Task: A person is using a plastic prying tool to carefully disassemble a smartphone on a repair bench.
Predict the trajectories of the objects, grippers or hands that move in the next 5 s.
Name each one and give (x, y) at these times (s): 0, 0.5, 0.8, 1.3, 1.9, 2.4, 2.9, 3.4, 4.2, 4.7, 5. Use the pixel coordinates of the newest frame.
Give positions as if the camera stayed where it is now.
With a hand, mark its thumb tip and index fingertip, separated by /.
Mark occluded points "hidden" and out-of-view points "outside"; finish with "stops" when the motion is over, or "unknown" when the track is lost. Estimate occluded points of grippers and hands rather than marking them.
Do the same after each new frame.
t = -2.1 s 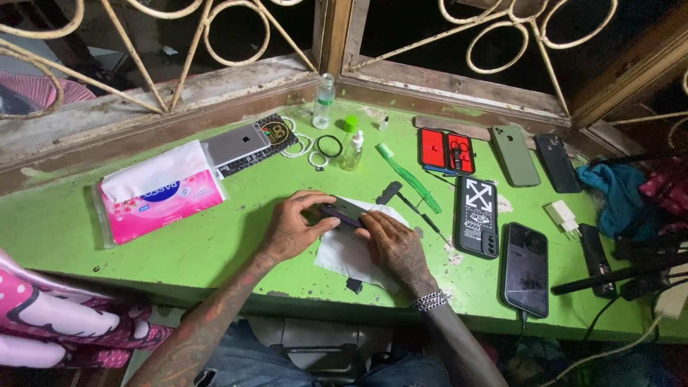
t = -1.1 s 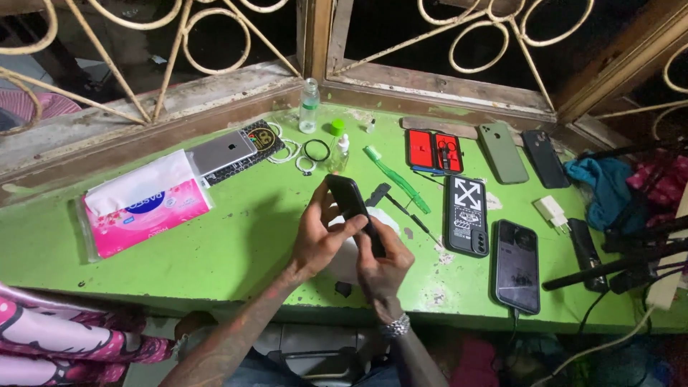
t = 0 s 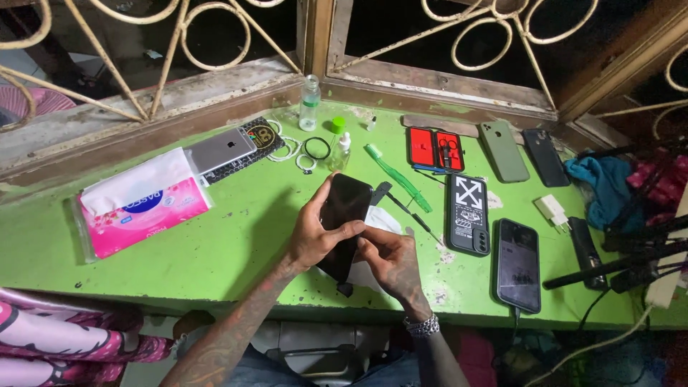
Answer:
purple smartphone with black screen: (343, 225) (337, 223) (335, 223) (336, 224) (332, 222) (331, 221) (327, 215) stops
small blue plastic prying pick: hidden (393, 240) (394, 237) (435, 231) (361, 231) (358, 230) hidden hidden hidden (350, 225) (356, 225)
left hand: (360, 224)/(335, 170) (361, 215)/(340, 178) (361, 212)/(335, 175) (354, 211)/(339, 181) (352, 211)/(326, 175) (351, 212)/(321, 173) (350, 211)/(315, 171) (352, 214)/(315, 171) (349, 210)/(313, 184) (352, 205)/(309, 179) (358, 213)/(312, 179)
right hand: (357, 238)/(350, 223) (401, 246)/(404, 237) (387, 247)/(403, 240) (436, 237)/(444, 230) (361, 234)/(365, 233) (360, 233)/(365, 231) (351, 231)/(357, 231) (352, 237)/(359, 232) (350, 227)/(352, 229) (349, 229)/(357, 226) (350, 231)/(358, 225)

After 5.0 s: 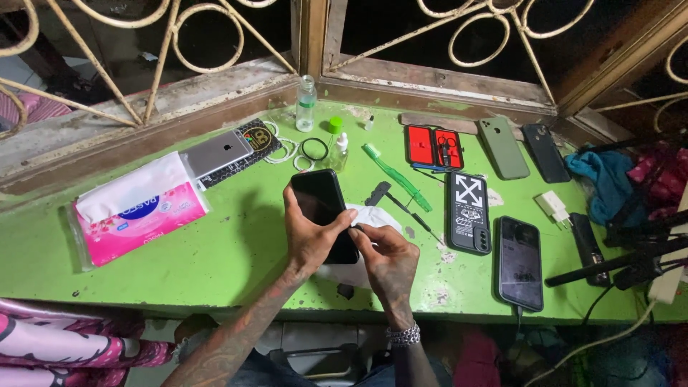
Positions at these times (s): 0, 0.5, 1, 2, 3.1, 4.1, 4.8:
purple smartphone with black screen: (324, 215) (321, 213) (318, 213) (325, 209) (378, 248) (374, 246) (358, 235)
small blue plastic prying pick: (355, 227) (358, 236) (360, 244) (381, 228) (392, 196) (396, 192) (406, 198)
left hand: (357, 214)/(310, 181) (348, 205)/(301, 175) (337, 198)/(296, 182) (319, 194)/(302, 180) (378, 242)/(386, 202) (371, 238)/(376, 196) (346, 229)/(346, 197)
right hand: (350, 233)/(357, 226) (360, 240)/(360, 234) (361, 250)/(358, 247) (363, 235)/(361, 227) (393, 194)/(391, 192) (395, 195)/(395, 191) (409, 197)/(408, 194)

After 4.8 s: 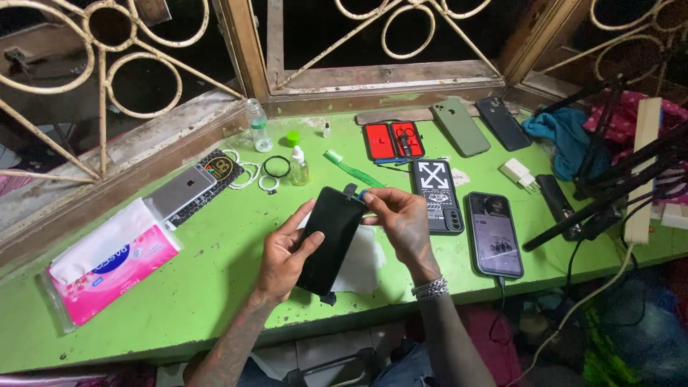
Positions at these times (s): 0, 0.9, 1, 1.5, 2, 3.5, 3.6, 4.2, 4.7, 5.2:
purple smartphone with black screen: (327, 241) (314, 229) (312, 229) (315, 222) (320, 224) (306, 221) (306, 221) (306, 219) (302, 218) (297, 218)
small blue plastic prying pick: (361, 197) (347, 208) (344, 208) (345, 199) (348, 198) (339, 220) (339, 221) (339, 222) (337, 224) (335, 231)
left hand: (313, 238)/(309, 207) (307, 226)/(290, 192) (303, 225)/(285, 191) (313, 218)/(302, 192) (324, 221)/(317, 201) (306, 218)/(301, 198) (308, 219)/(303, 199) (311, 217)/(304, 197) (304, 214)/(302, 198) (297, 214)/(294, 198)
right hand: (363, 195)/(364, 191) (342, 211)/(343, 208) (340, 211)/(341, 208) (341, 204)/(341, 200) (347, 203)/(347, 197) (337, 222)/(335, 222) (335, 222)/(335, 222) (335, 222)/(335, 226) (330, 226)/(331, 229) (329, 232)/(329, 235)

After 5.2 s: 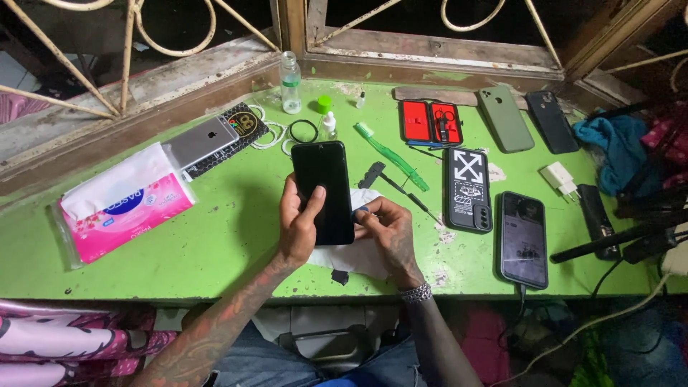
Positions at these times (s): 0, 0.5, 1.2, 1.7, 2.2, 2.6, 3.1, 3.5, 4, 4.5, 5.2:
purple smartphone with black screen: (324, 192) (329, 191) (335, 195) (335, 201) (329, 203) (328, 200) (333, 202) (340, 211) (349, 212) (348, 218) (346, 223)
small blue plastic prying pick: (359, 212) (367, 215) (374, 216) (367, 236) (417, 216) (405, 219) hidden hidden hidden hidden hidden
left hand: (325, 188)/(323, 170) (331, 190)/(325, 173) (347, 210)/(300, 156) (336, 220)/(303, 162) (321, 222)/(289, 171) (326, 222)/(286, 161) (327, 225)/(292, 161) (334, 238)/(302, 169) (342, 242)/(307, 154) (319, 248)/(313, 183) (314, 246)/(313, 196)
right hand: (353, 212)/(353, 215) (353, 220)/(363, 215) (376, 214)/(376, 216) (374, 231)/(368, 234) (419, 224)/(418, 210) (408, 219)/(410, 220) (404, 205)/(404, 193) (365, 262)/(377, 186) (371, 251)/(379, 192) (372, 250)/(377, 200) (365, 259)/(366, 209)

